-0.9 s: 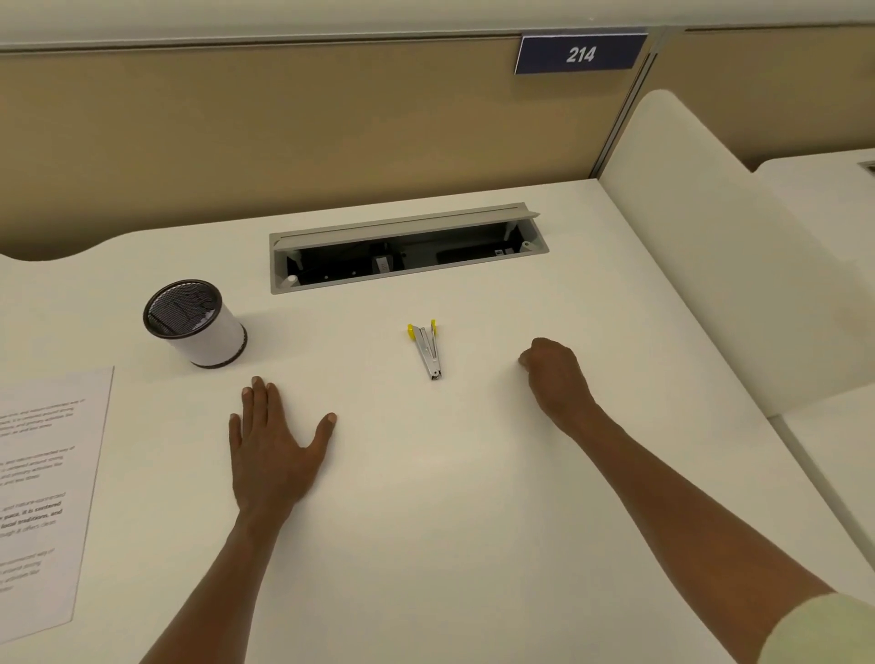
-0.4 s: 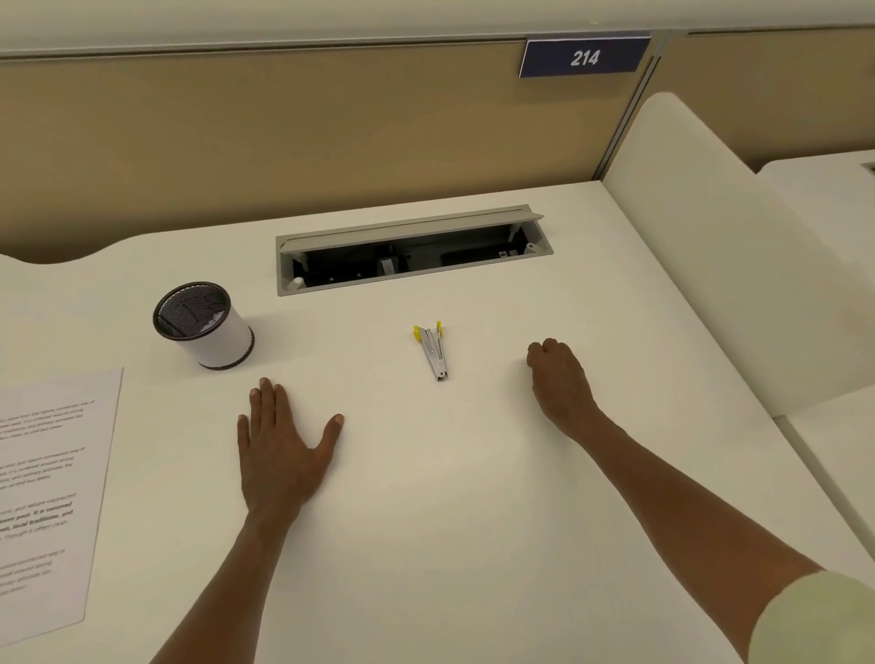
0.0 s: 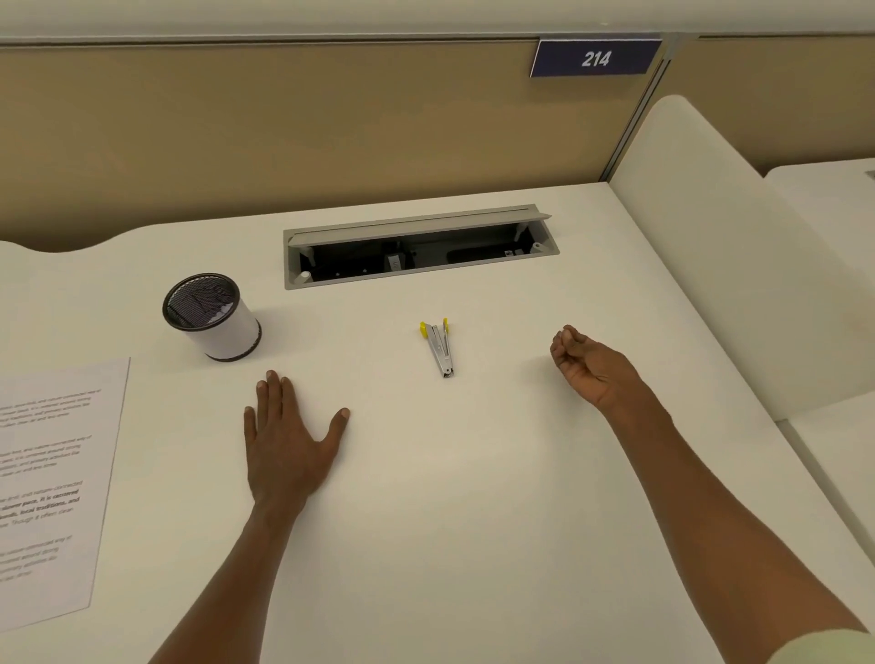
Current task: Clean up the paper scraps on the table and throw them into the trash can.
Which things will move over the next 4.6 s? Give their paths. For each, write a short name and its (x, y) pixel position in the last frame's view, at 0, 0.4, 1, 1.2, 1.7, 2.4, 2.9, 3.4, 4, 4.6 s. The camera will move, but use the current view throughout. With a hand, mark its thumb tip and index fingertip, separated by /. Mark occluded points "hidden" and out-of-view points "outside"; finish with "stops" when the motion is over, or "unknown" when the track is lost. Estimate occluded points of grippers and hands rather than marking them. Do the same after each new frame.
tiny white paper scraps: (565, 338) (441, 300) (199, 287) hidden hidden hidden hidden hidden hidden hidden
right hand: (560, 342)/(562, 329) (436, 302)/(436, 292) (212, 291)/(204, 289) (217, 281)/(210, 288) (220, 291)/(217, 292) (390, 310)/(367, 303) (591, 372)/(631, 364) (581, 343)/(597, 324) (565, 390)/(541, 364) (560, 372)/(548, 363)

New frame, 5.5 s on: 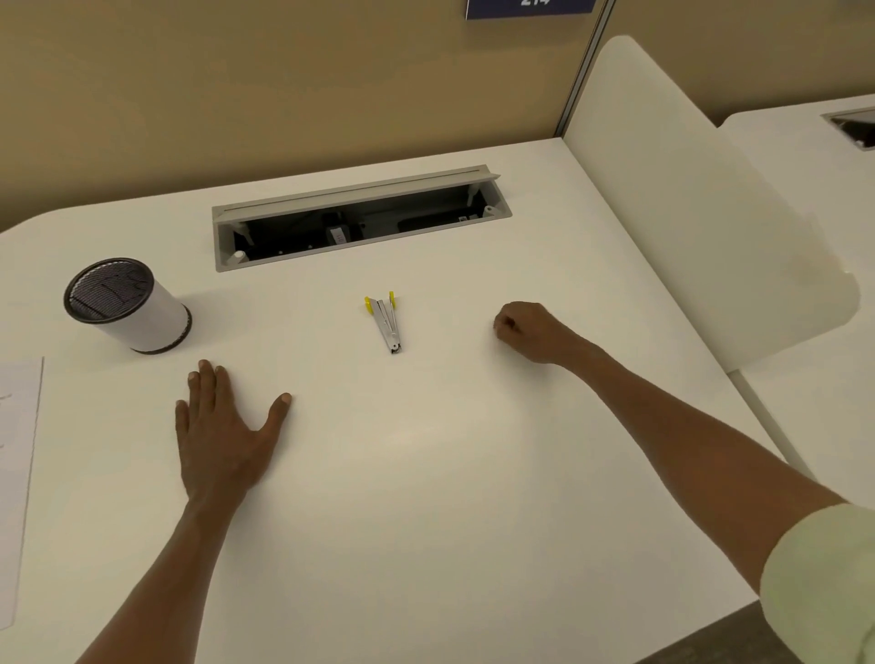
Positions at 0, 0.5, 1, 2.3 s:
tiny white paper scraps: (510, 324) (520, 319) (329, 295) hidden
right hand: (506, 328)/(506, 337) (520, 314)/(520, 320) (330, 291)/(327, 296) (119, 269)/(122, 280)

